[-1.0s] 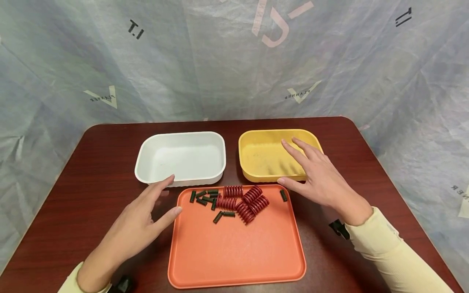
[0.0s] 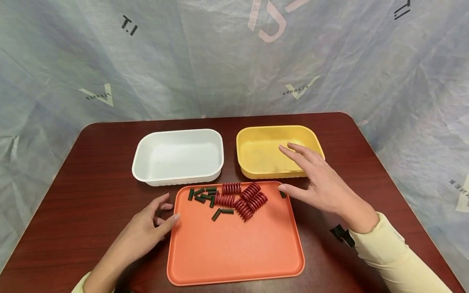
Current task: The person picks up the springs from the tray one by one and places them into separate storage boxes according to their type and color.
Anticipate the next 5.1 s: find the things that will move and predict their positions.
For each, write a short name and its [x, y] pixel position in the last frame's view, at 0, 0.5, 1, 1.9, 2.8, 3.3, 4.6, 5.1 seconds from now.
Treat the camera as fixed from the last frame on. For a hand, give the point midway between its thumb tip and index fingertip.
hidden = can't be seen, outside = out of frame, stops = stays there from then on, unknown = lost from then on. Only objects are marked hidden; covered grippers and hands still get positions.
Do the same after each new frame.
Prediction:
left hand: [176, 204] [178, 212] stops
right hand: [281, 168] [279, 173] [278, 179] [271, 191] [264, 199] stops

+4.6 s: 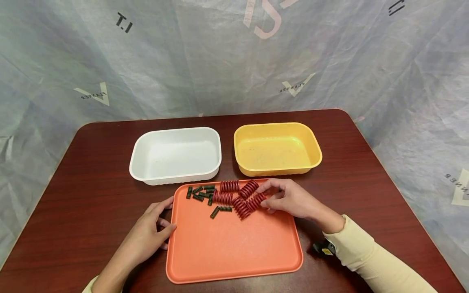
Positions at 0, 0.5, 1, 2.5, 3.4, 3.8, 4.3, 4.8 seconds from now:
large red spring: [255, 202] [255, 200] [254, 194] [256, 139] [250, 146] [251, 149] [248, 149] [248, 151]
right hand: [261, 200] [260, 197] [262, 190] [267, 128] [262, 136] [262, 139] [263, 140] [266, 137]

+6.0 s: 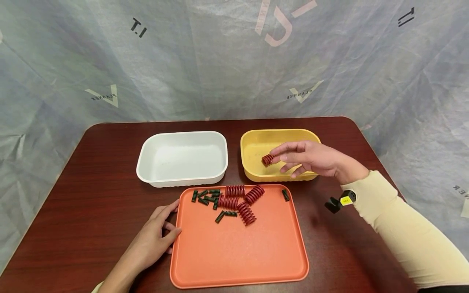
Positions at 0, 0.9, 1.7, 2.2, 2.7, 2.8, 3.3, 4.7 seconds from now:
large red spring: [254, 195] [254, 195] [254, 195] [255, 199] [255, 199] [255, 200] [254, 200] [269, 180]
right hand: [278, 157] [277, 187] [271, 196] [268, 198] [263, 199] [264, 199] [261, 199] [277, 175]

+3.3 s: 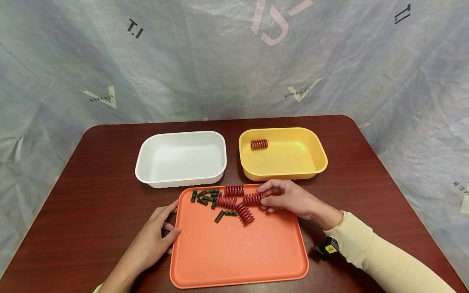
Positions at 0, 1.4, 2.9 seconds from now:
large red spring: [254, 199] [267, 179] [271, 134]
right hand: [260, 198] [275, 174] [278, 129]

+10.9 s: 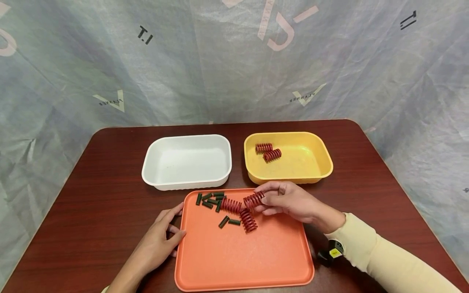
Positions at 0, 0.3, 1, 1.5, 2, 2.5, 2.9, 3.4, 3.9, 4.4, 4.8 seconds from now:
large red spring: [254, 200] [259, 193] [269, 167] [273, 148] [273, 139] [273, 138] [272, 145] [270, 148] [267, 152] stops
right hand: [259, 197] [265, 191] [276, 163] [279, 145] [279, 136] [278, 135] [276, 140] [275, 142] [273, 145] [277, 143] [280, 144]

